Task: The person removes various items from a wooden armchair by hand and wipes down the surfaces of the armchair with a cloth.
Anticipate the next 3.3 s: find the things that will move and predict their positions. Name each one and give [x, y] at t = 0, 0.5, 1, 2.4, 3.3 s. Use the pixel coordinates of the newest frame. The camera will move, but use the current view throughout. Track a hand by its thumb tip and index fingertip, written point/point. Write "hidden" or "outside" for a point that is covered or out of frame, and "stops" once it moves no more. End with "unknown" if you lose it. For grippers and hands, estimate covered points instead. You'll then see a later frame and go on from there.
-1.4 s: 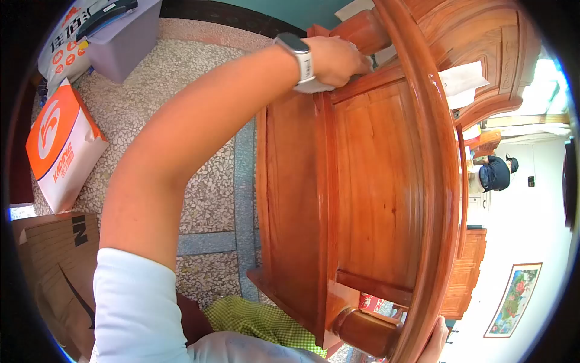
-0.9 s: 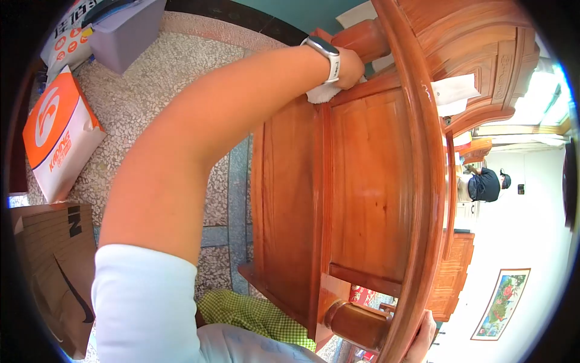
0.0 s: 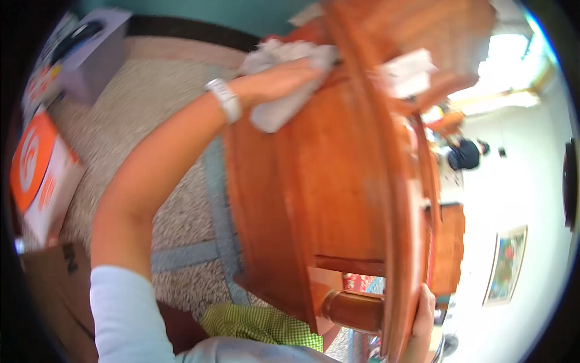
light gray cleaning cloth: [284, 83] [300, 84] [308, 81] [314, 51] [330, 55]
left hand: [328, 64]/[328, 67] [360, 65]/[355, 65] [328, 67]/[326, 68] [344, 47]/[333, 30] [360, 56]/[360, 54]

